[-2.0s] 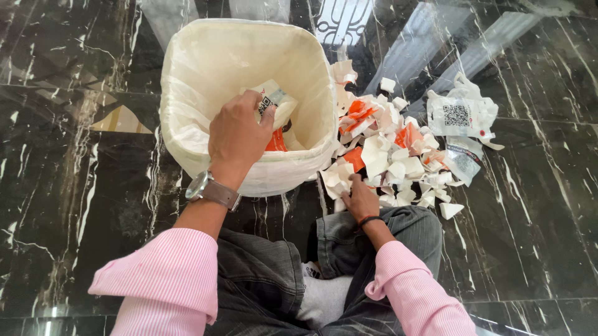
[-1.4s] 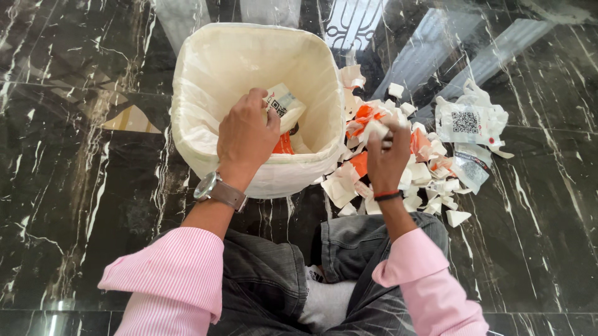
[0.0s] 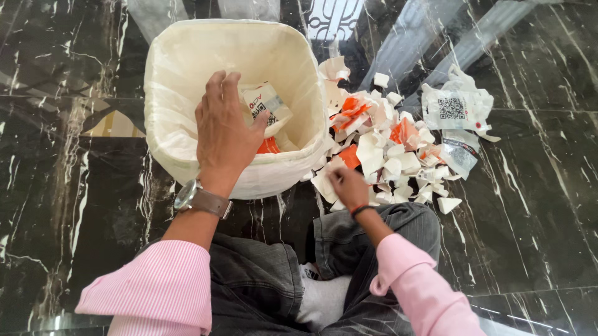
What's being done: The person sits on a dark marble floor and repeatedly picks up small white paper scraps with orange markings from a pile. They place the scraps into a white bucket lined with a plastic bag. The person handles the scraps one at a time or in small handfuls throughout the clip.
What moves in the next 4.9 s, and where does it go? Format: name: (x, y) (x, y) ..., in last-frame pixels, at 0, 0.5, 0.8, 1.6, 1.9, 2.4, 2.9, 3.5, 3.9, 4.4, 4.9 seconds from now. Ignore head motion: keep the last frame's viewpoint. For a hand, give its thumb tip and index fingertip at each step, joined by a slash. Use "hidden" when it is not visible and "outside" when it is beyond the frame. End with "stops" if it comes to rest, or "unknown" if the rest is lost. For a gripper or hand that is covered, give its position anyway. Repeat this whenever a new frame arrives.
small white paper scrap: hidden (333, 188) (354, 156) (265, 101) (270, 102) (266, 108) hidden hidden hidden hidden hidden
white paper scrap with orange printed patch: (325, 183) (325, 183) (325, 183) (325, 183) (325, 183) (325, 183) (324, 178) (360, 84) (254, 75) (252, 90) (226, 89)
left hand: (267, 115)/(237, 73) (265, 116)/(239, 79) (265, 115)/(239, 80) (275, 129)/(262, 89) (276, 129)/(267, 95) (275, 130)/(259, 108) (269, 119)/(239, 83) (266, 116)/(248, 95) (283, 132)/(231, 60) (257, 108)/(241, 84) (237, 104)/(221, 73)
right hand: (328, 174)/(333, 175) (321, 192)/(333, 187) (345, 153)/(349, 163) (269, 102)/(280, 84) (268, 107)/(283, 84) (281, 96)/(281, 88) (313, 192)/(325, 178) (360, 111)/(367, 112) (275, 103)/(281, 98) (266, 101)/(276, 77) (318, 95)/(315, 85)

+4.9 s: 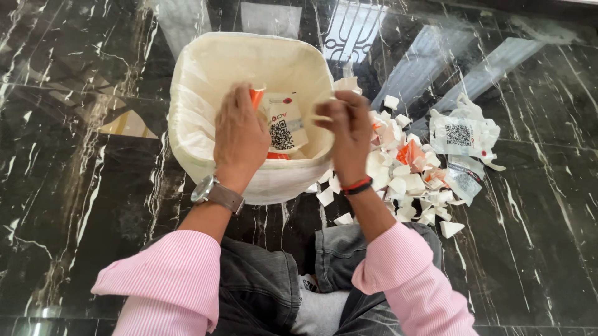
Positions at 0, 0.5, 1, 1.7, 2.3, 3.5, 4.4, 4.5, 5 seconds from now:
small white paper wedge: (344, 219) (344, 216) (364, 117) (263, 102) hidden hidden hidden hidden hidden
large white and orange paper piece: (377, 170) (377, 170) (377, 170) (377, 170) (377, 170) (387, 109) (281, 101) (279, 99) (290, 104)
left hand: (260, 111)/(249, 82) (270, 120)/(257, 98) (272, 118)/(256, 92) (270, 111)/(262, 92) (265, 108)/(253, 97) (274, 112)/(265, 106) (273, 123)/(269, 79) (276, 120)/(272, 93) (286, 120)/(265, 79)
right hand: (337, 108)/(335, 99) (339, 222)/(347, 209) (354, 125)/(363, 113) (289, 99)/(287, 98) (298, 124)/(299, 102) (393, 142)/(395, 132) (304, 104)/(300, 95) (311, 101)/(301, 94) (304, 103)/(308, 76)

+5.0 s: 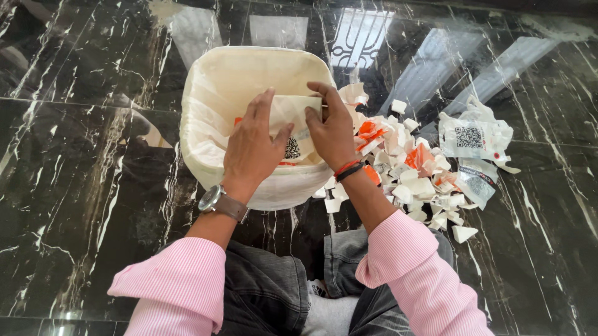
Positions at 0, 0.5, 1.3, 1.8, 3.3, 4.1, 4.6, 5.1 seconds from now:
large white and orange paper piece: (293, 112) (295, 122) (272, 120) (274, 126) hidden hidden hidden hidden
white paper scrap: (381, 215) (381, 215) (381, 215) (381, 215) (372, 206) (385, 131) (297, 126) (300, 116)
left hand: (290, 127)/(269, 89) (297, 141)/(286, 96) (269, 117)/(259, 118) (271, 123)/(258, 95) (279, 123)/(268, 127) (292, 132)/(279, 142) (298, 143)/(284, 80) (294, 137)/(290, 95)
right hand: (308, 110)/(311, 84) (305, 109)/(301, 91) (306, 121)/(303, 112) (315, 186)/(332, 158) (369, 204)/(371, 201) (388, 133)/(394, 121) (307, 116)/(299, 106) (298, 114)/(302, 110)

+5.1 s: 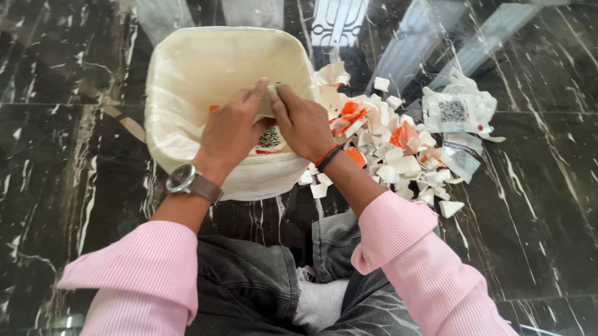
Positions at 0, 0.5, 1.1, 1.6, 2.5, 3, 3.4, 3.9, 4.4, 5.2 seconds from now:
small square white paper scrap: (319, 190) (319, 190) (319, 190) (319, 190) (341, 166) (281, 65) (254, 91) (251, 99) (246, 102) hidden
left hand: (272, 123)/(264, 79) (262, 109)/(257, 88) (263, 110)/(264, 92) (263, 108)/(254, 82) (265, 108)/(258, 100) (268, 113)/(253, 85) (261, 115)/(252, 74) (254, 112)/(241, 63) (241, 107)/(230, 70) (258, 105)/(246, 88)
right hand: (274, 98)/(278, 94) (268, 100)/(279, 100) (272, 96)/(275, 105) (324, 161)/(333, 150) (343, 167)/(352, 161) (294, 73)/(307, 47) (266, 95)/(268, 67) (263, 103)/(262, 77) (280, 87)/(276, 67) (321, 151)/(337, 125)

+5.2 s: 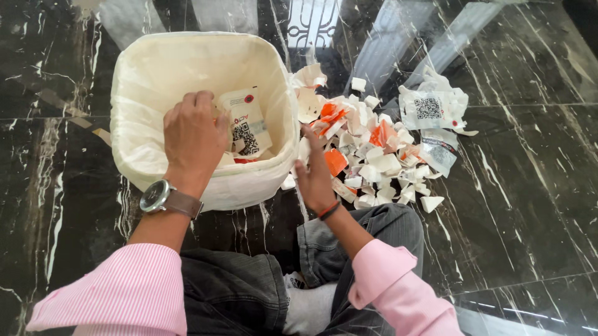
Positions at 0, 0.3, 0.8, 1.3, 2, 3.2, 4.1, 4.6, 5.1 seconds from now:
paper scrap with broad orange band: (335, 161) (335, 161) (319, 174) (328, 134) (203, 91) (217, 116) (218, 128) (222, 118) (229, 109)
left hand: (226, 116)/(213, 99) (225, 117)/(214, 106) (226, 117)/(216, 109) (226, 118)/(215, 109) (218, 119)/(201, 80) (218, 114)/(209, 88) (212, 131)/(222, 120) (219, 126)/(221, 79) (232, 127)/(234, 94)
right hand: (295, 158)/(310, 131) (319, 178)/(338, 149) (324, 180)/(330, 163) (341, 156)/(350, 153) (242, 115)/(249, 104) (245, 115)/(255, 101) (254, 121)/(234, 105) (243, 124)/(242, 104) (248, 115)/(249, 105)

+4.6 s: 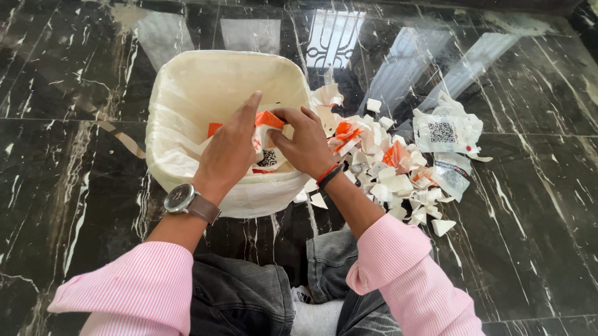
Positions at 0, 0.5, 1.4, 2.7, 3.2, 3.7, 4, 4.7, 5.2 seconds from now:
paper scrap with broad orange band: (266, 125) (272, 119) hidden (248, 113) hidden hidden hidden (248, 123) (248, 123)
narrow printed paper strip: (352, 202) (352, 202) (352, 202) (362, 153) (273, 85) (260, 115) (252, 114) hidden hidden
left hand: (250, 133)/(256, 89) (262, 134)/(266, 104) (263, 125)/(244, 104) (263, 123)/(255, 126) (267, 132)/(231, 68) (255, 131)/(249, 111) (256, 128)/(241, 122) (258, 137)/(228, 96) (257, 130)/(241, 116)
right hand: (271, 132)/(271, 114) (276, 124)/(278, 115) (309, 156)/(314, 128) (356, 164)/(369, 151) (264, 111)/(285, 69) (254, 128)/(270, 98) (257, 127)/(273, 97) (337, 197)/(350, 175) (330, 203)/(339, 179)

